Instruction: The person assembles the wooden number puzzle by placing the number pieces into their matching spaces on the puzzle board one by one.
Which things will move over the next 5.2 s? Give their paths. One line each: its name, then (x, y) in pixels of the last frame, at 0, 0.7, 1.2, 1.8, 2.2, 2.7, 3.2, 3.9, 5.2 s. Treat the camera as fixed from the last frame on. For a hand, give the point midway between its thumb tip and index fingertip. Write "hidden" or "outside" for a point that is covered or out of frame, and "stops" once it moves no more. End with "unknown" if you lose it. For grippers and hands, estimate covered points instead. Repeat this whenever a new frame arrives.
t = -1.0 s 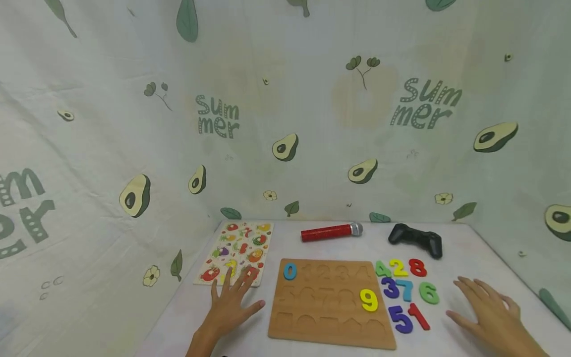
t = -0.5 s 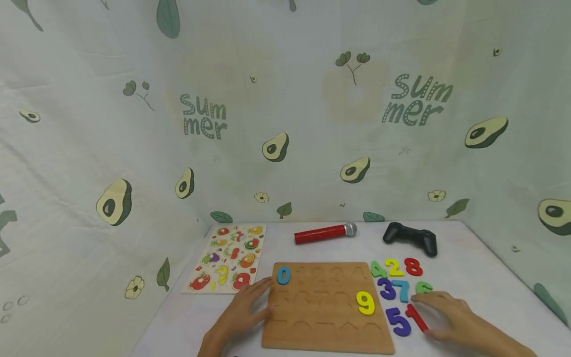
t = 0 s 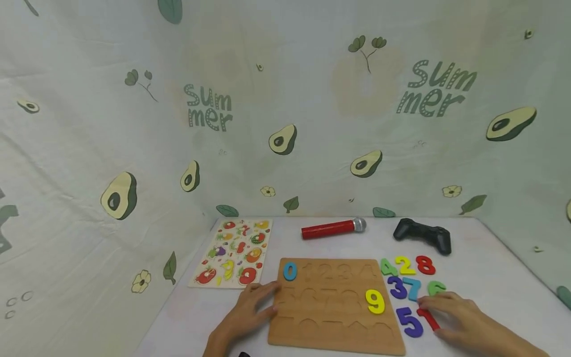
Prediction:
red number 1 piece: (428, 318) (407, 299) (375, 283) (352, 274) (341, 272) (330, 269) (319, 268) (311, 270) (307, 271)
right hand: (430, 330) (410, 312) (377, 290) (353, 281) (342, 278) (332, 276) (320, 275) (311, 276) (308, 277)

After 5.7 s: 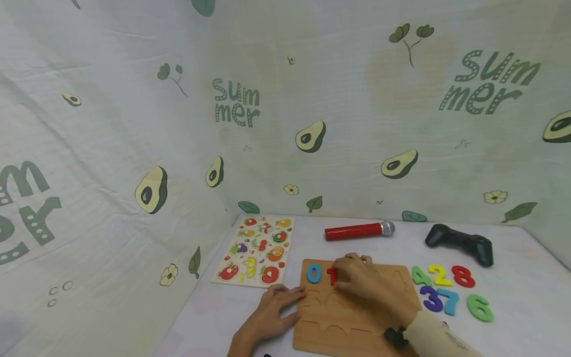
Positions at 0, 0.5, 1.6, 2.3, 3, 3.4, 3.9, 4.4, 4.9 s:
right hand: (336, 281) (357, 286) (429, 289) (446, 285) (443, 282) (443, 282) (444, 283) (440, 283) (433, 282)

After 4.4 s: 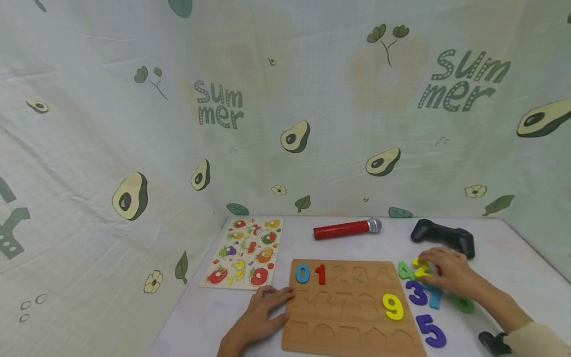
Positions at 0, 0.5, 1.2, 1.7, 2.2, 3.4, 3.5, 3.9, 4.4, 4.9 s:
yellow number 2 piece: (421, 268) (413, 267) (402, 271) (394, 272) (387, 273) (370, 274) (369, 274) (363, 275) (357, 275) (351, 275)
right hand: (424, 276) (417, 276) (403, 279) (395, 281) (386, 282) (371, 283) (370, 283) (363, 284) (358, 285) (350, 285)

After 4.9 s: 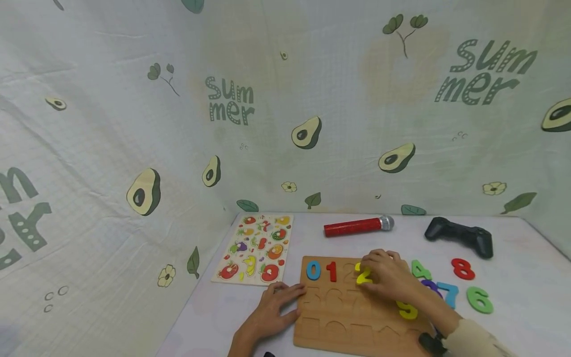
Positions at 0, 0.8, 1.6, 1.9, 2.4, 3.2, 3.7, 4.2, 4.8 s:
yellow number 2 piece: (363, 274) (355, 272) stops
right hand: (363, 283) (355, 281) (351, 282) (352, 282) (373, 273) (424, 288) (434, 300) stops

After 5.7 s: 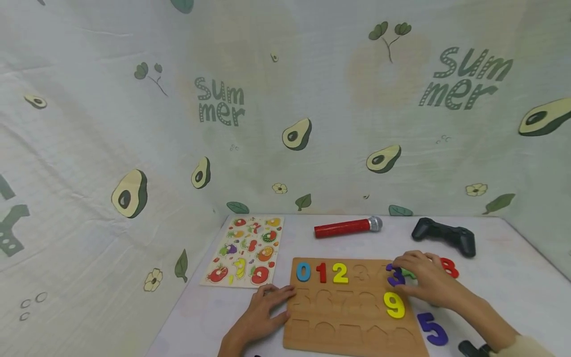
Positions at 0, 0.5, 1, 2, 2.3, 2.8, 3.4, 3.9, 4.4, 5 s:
purple number 3 piece: (396, 276) (382, 271) (372, 271) (363, 272) stops
right hand: (396, 285) (382, 280) (373, 278) (364, 279) (363, 279) (368, 279) (388, 282) (407, 286) (411, 276) (411, 277)

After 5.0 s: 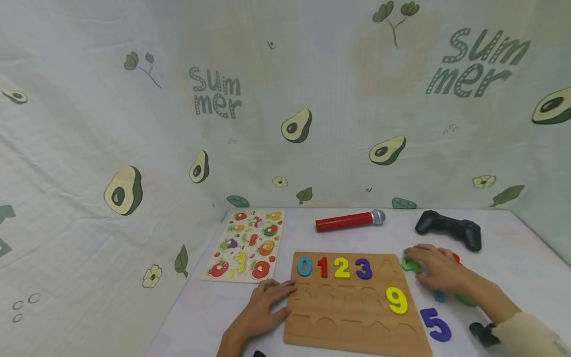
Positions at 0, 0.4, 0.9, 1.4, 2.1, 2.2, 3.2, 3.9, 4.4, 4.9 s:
green number 4 piece: (411, 265) (410, 266) (410, 266) (404, 267) (393, 266) (393, 266) (387, 269) stops
right hand: (415, 273) (416, 274) (417, 274) (410, 275) (398, 277) (397, 277) (392, 279) (394, 278) (406, 282) (419, 301)

